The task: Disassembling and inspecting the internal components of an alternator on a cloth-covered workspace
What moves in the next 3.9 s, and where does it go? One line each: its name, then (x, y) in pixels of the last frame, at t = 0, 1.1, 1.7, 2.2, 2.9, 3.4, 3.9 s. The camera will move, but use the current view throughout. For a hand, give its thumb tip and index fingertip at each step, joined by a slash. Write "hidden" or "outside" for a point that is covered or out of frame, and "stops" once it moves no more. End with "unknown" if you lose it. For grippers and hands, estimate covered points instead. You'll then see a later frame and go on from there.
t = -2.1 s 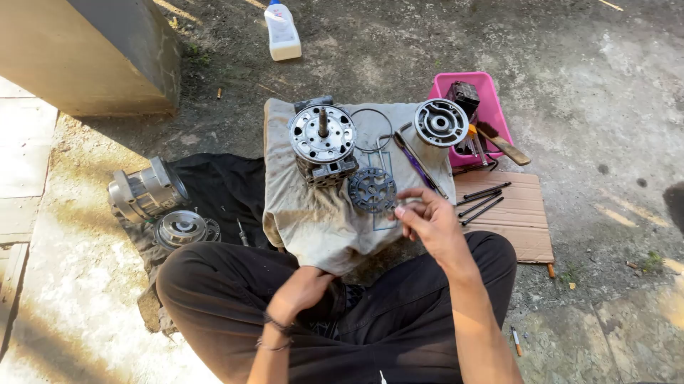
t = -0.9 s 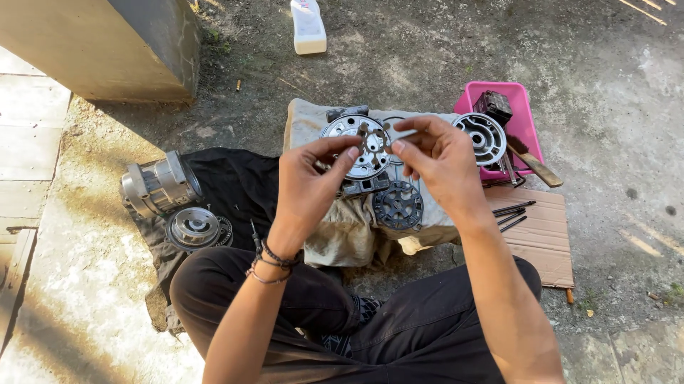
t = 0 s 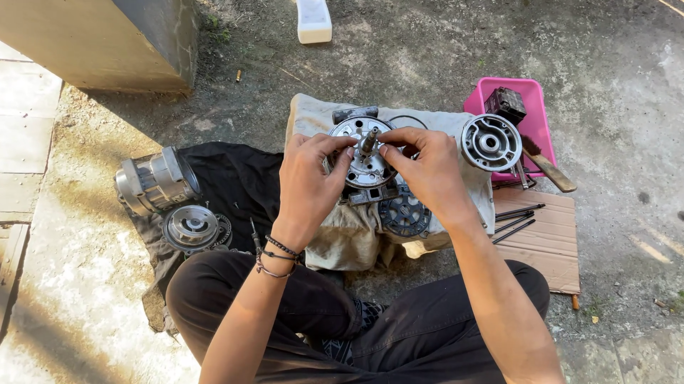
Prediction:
left hand: (347, 151)/(355, 143) (347, 160)/(359, 145) (347, 162)/(355, 147) (347, 163)/(352, 144) (353, 156)/(356, 144) (300, 160)/(302, 141) (317, 220)/(317, 207)
right hand: (387, 150)/(380, 141) (389, 155)/(382, 145) (384, 156)/(378, 151) (378, 157)/(385, 151) (384, 155)/(398, 147) (428, 207)/(438, 195) (421, 217)/(425, 211)

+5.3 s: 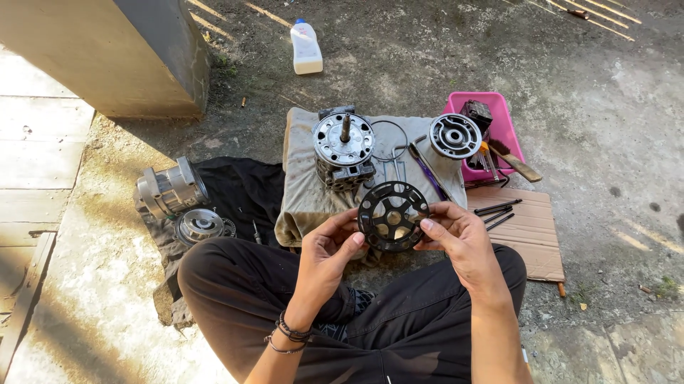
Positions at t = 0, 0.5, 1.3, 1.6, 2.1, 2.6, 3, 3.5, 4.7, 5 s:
black perforated round gasket: (393, 217) (389, 217) (383, 219) (381, 218) (379, 217) (377, 217) (373, 209) (351, 145) (346, 115) (349, 115)
left hand: (360, 234)/(360, 211) (351, 231)/(351, 210) (349, 229)/(349, 210) (348, 227)/(348, 208) (344, 225)/(346, 207) (344, 226)/(346, 206) (339, 218)/(341, 200) (319, 155)/(317, 135) (314, 116)/(316, 99) (315, 111)/(324, 101)
right hand: (427, 220)/(423, 213) (428, 218)/(422, 215) (419, 227)/(414, 213) (418, 227)/(413, 211) (415, 226)/(410, 210) (417, 223)/(410, 211) (414, 217)/(407, 203) (392, 161)/(388, 142) (374, 139)/(376, 97) (372, 146)/(379, 103)

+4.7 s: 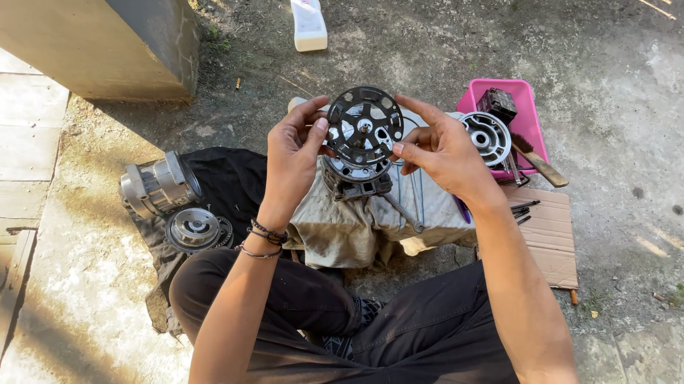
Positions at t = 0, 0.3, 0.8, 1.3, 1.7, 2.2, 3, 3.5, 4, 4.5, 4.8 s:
black perforated round gasket: (364, 126) (367, 126) (364, 134) (365, 138) (366, 140) (365, 145) (366, 146) (370, 135) (373, 133) (369, 138) (368, 145)
left hand: (322, 119)/(325, 97) (324, 113)/(334, 99) (333, 134)/(332, 101) (336, 136)/(333, 109) (336, 142)/(333, 117) (331, 144)/(333, 121) (324, 144)/(334, 124) (332, 144)/(340, 116) (351, 165)/(344, 151) (335, 143)/(341, 143) (338, 160)/(337, 146)
right hand: (395, 148)/(398, 96) (392, 156)/(401, 102) (393, 157)/(399, 109) (401, 152)/(399, 116) (400, 152)/(399, 117) (396, 162)/(397, 127) (399, 162)/(400, 127) (405, 134)/(406, 102) (394, 151)/(398, 117) (397, 131)/(399, 112) (397, 133)/(396, 113)

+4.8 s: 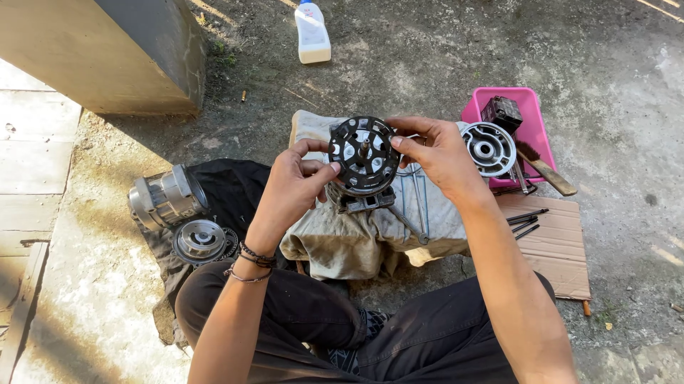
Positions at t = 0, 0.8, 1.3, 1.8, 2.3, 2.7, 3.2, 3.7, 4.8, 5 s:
black perforated round gasket: (363, 154) (363, 160) (364, 163) (365, 164) (370, 139) (435, 127) (446, 176) (402, 201) (376, 215) (367, 219)
left hand: (334, 169)/(333, 155) (334, 170)/(328, 185) (335, 176)/(325, 189) (336, 176)/(325, 190) (337, 147)/(332, 164) (345, 184)/(317, 135) (350, 206)/(313, 149) (371, 239)/(376, 226) (335, 209)/(340, 193) (335, 191)/(347, 184)
right hand: (392, 142)/(392, 122) (378, 138)/(379, 124) (378, 139)/(377, 126) (379, 141)/(378, 128) (392, 106)/(393, 95) (456, 107)/(455, 87) (475, 157)/(474, 138) (436, 193)/(439, 167) (416, 211)/(401, 198) (403, 190)/(394, 180)

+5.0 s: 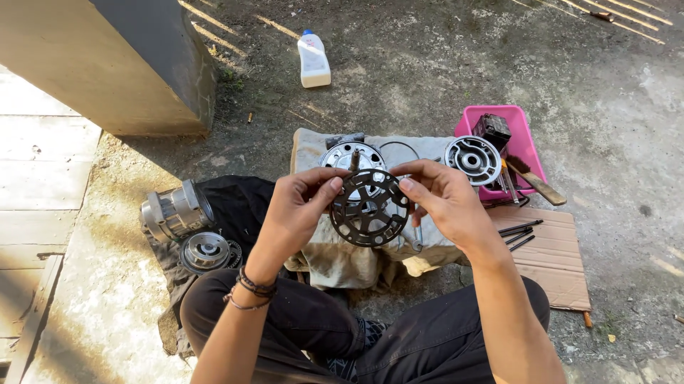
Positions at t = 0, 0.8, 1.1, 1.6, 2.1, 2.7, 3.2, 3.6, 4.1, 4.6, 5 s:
black perforated round gasket: (369, 208) (354, 152) (357, 157) (356, 162) (353, 168) (353, 169) stops
left hand: (339, 181)/(350, 176) (315, 153)/(319, 139) (319, 156)/(321, 142) (323, 164)/(321, 144) (321, 170)/(320, 152) (318, 170)/(319, 152) (315, 174)/(314, 152) (337, 190)/(316, 154) stops
right hand: (401, 182)/(393, 175) (387, 142)/(386, 141) (389, 144)/(389, 144) (389, 152)/(387, 154) (383, 160)/(383, 160) (384, 164)/(383, 166) (386, 161)/(385, 163) (382, 164)/(384, 167) (382, 163)/(389, 166) stops

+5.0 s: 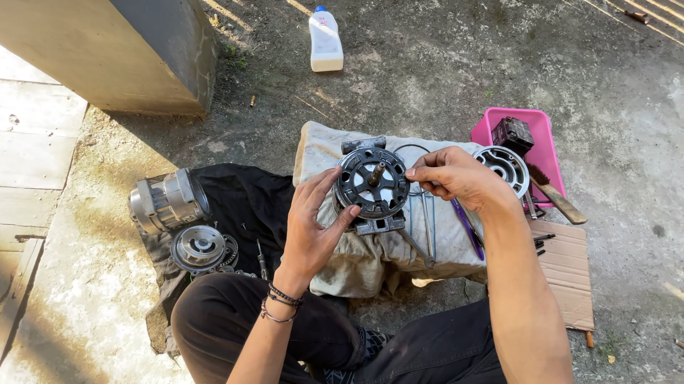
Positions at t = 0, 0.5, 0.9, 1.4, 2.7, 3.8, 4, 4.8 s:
black perforated round gasket: (373, 182) (374, 182) (374, 184) (374, 185) (382, 194) stops
thin black rubber O-ring: (411, 169) (411, 169) (411, 169) (411, 169) (411, 169) (411, 169) (414, 178) (461, 238)
left hand: (360, 207)/(342, 168) (360, 207)/(341, 168) (375, 222)/(345, 161) (372, 216)/(351, 165) (366, 224)/(332, 167) (444, 218)/(450, 194) (433, 214)/(444, 195) (474, 263)/(474, 257)
right hand: (413, 177)/(416, 182) (414, 178)/(418, 184) (405, 200)/(410, 156) (406, 201)/(407, 162) (517, 274)/(514, 265) (524, 281)/(498, 286) (517, 278)/(496, 285) (490, 263)/(499, 236)

